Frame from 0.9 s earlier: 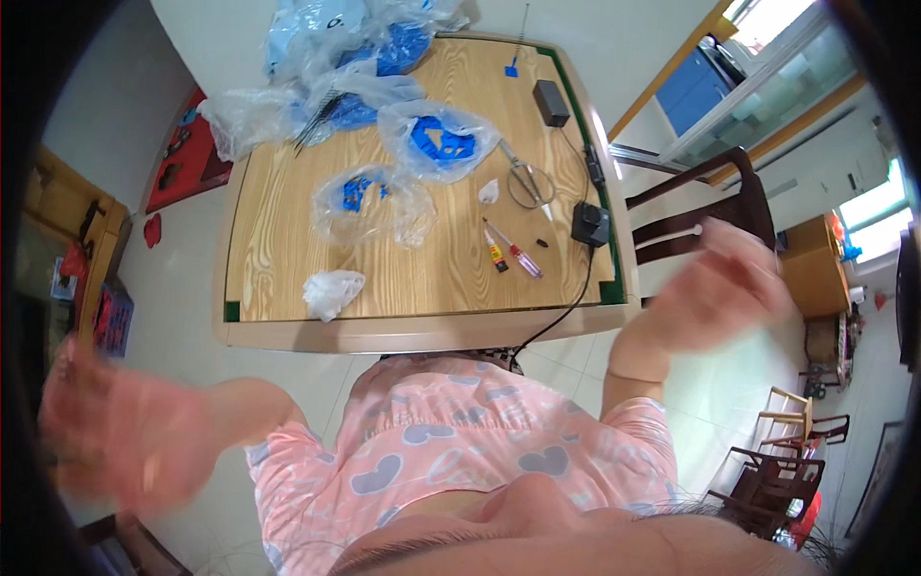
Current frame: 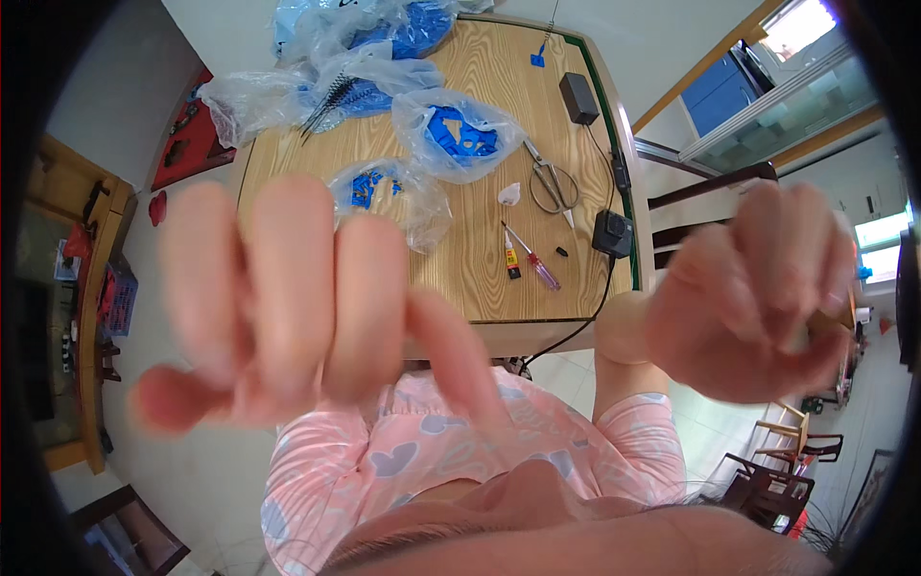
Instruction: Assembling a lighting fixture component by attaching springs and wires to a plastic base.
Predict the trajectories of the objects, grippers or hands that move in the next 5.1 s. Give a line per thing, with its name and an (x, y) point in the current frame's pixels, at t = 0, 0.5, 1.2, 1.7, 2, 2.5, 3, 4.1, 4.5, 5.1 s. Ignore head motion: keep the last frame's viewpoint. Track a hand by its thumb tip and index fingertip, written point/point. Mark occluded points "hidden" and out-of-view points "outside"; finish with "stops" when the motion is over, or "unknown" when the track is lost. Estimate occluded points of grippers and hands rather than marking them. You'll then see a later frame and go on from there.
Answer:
crumpled white cloth: (339, 300) (339, 300) (339, 300) (339, 300) (379, 294) (394, 291) (397, 288) (359, 271) (322, 274) (313, 272)
left hand: (198, 472)/(228, 373) outside unknown
right hand: (837, 352)/(832, 314) (753, 565)/(764, 537) (810, 556)/(791, 554) (486, 347)/(479, 344) (401, 301)/(389, 285) (404, 294)/(403, 282) (419, 300)/(415, 279) (461, 295)/(461, 287) (526, 275)/(529, 271) (544, 288)/(551, 278)

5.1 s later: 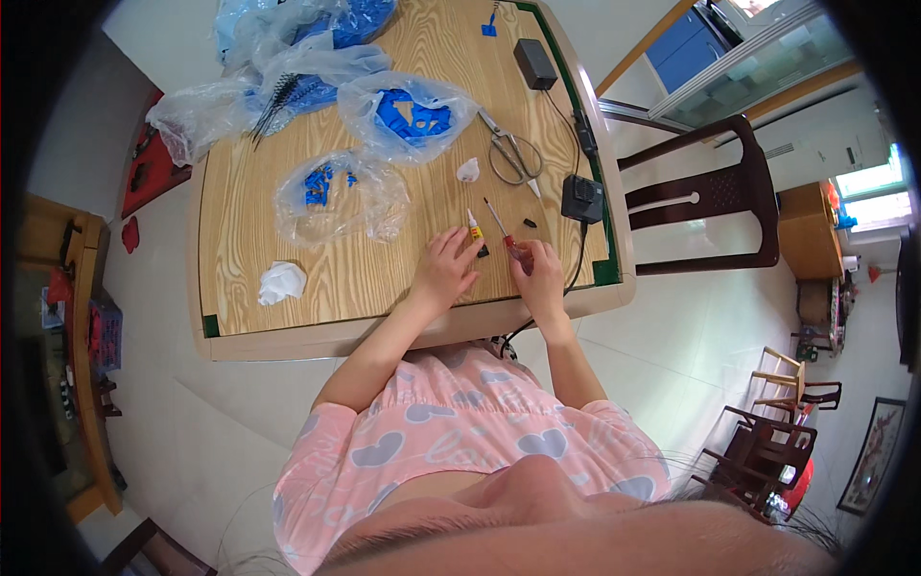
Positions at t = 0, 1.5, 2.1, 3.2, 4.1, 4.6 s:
metal scissors: (507, 147) (525, 113) (210, 186) (222, 191) stops
blue plastic plate with round hole: hidden hidden hidden hidden (468, 207) (450, 267)
left hand: (474, 271)/(477, 244) (441, 240)/(442, 218) (216, 205)/(218, 193) (382, 141)/(385, 133) (410, 144)/(414, 131) (402, 136)/(406, 118)
right hand: (516, 261)/(521, 250) (520, 127)/(543, 115) (437, 258)/(427, 233) (424, 112)/(423, 112) (478, 196)/(472, 191) (462, 262)/(462, 254)

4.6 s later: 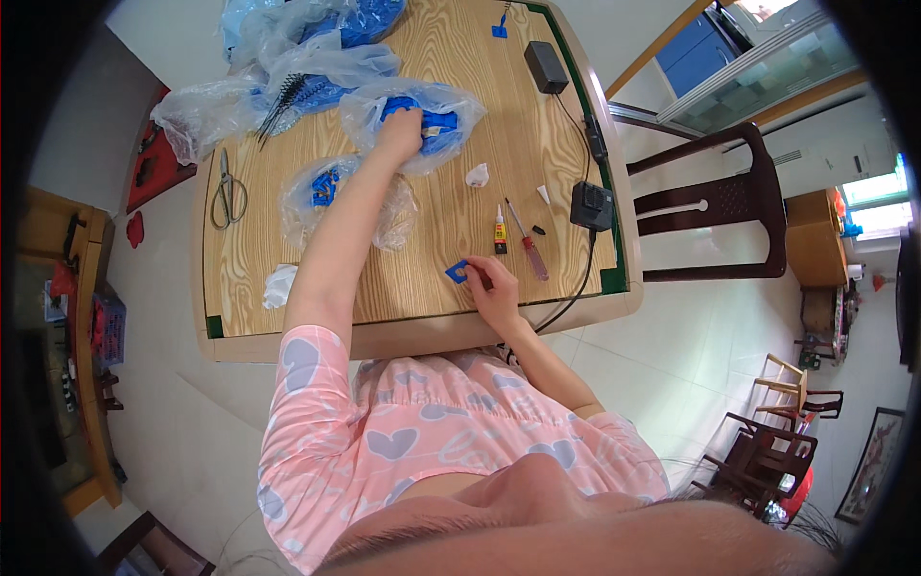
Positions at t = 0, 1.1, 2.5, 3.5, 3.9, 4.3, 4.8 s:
blue plastic plate with round hole: (458, 272) (459, 269) (418, 243) (427, 245) (399, 245) (398, 244) (415, 243)
left hand: (411, 136)/(415, 119) (421, 280)/(416, 255) (408, 249)/(410, 241) (414, 249)/(418, 247) (388, 242)/(396, 245) (382, 243)/(391, 243) (398, 244)/(408, 241)
right hand: (470, 268)/(470, 259) (470, 265)/(470, 256) (444, 236)/(438, 230) (435, 249)/(433, 244) (475, 217)/(477, 198) (491, 180)/(502, 157) (496, 233)/(512, 226)

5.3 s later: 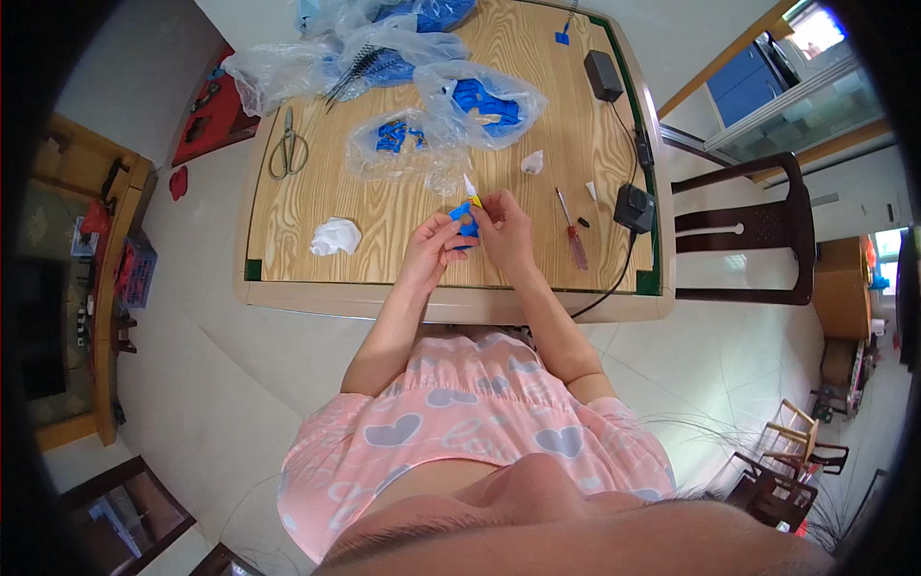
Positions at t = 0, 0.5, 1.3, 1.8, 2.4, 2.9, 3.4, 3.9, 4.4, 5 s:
yellow glue tube: (475, 200) (480, 208) (481, 222) (479, 220) (477, 216) (477, 214) (477, 214) (491, 212) stops
left hand: (452, 222)/(455, 222) (452, 223)/(453, 222) (446, 221)/(450, 220) (432, 216)/(451, 212) (436, 215)/(456, 213) (437, 215)/(456, 212) (439, 216)/(456, 211) (435, 215)/(457, 210) stops
right hand: (475, 209)/(481, 206) (487, 217)/(489, 208) (492, 230)/(494, 223) (493, 229)/(497, 220) (492, 223)/(495, 217) (493, 222)/(497, 215) (493, 221)/(497, 214) (506, 220)/(509, 213) stops

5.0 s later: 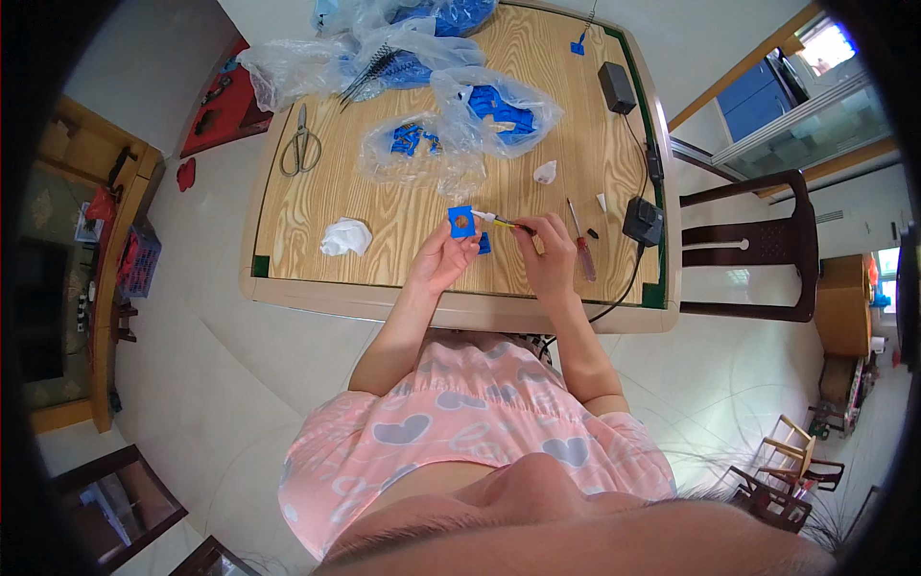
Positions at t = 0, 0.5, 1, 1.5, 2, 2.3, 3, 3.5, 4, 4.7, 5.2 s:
yellow glue tube: (501, 222) (500, 218) (502, 235) (497, 233) (497, 233) (498, 232) (495, 233) (495, 232) (496, 233) (486, 238) (544, 220)
right hand: (517, 232)/(520, 226) (515, 227)/(518, 222) (518, 243)/(522, 238) (515, 240)/(519, 235) (513, 240)/(517, 235) (513, 238)/(517, 233) (511, 237)/(515, 232) (512, 237)/(515, 232) (512, 239)/(516, 234) (502, 242)/(506, 239) (547, 234)/(554, 232)

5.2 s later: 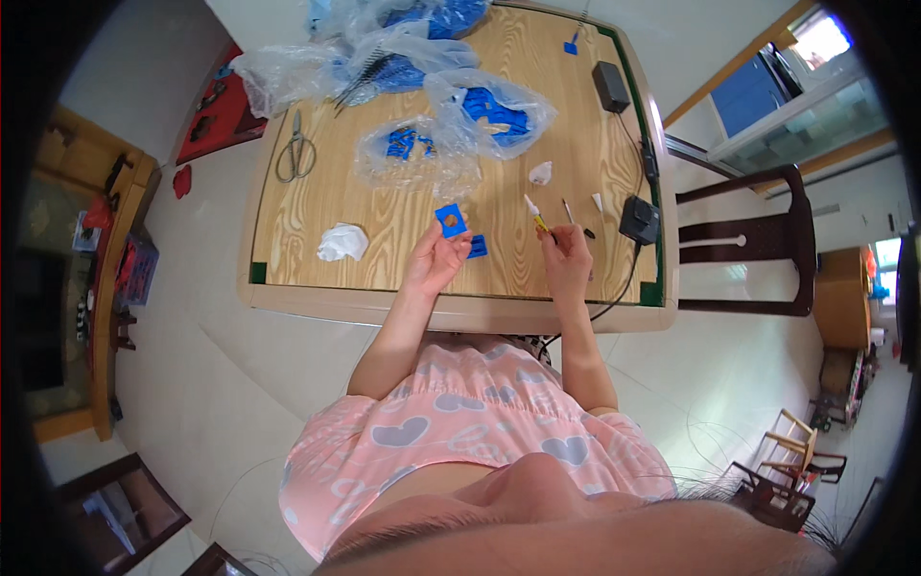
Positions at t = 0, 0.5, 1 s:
blue plastic plate with round hole: (450, 220) (456, 221) (474, 236)
left hand: (432, 223)/(452, 212) (436, 222)/(456, 214) (452, 232)/(478, 228)
right hand: (543, 236)/(550, 233) (552, 231)/(556, 232) (531, 233)/(528, 220)

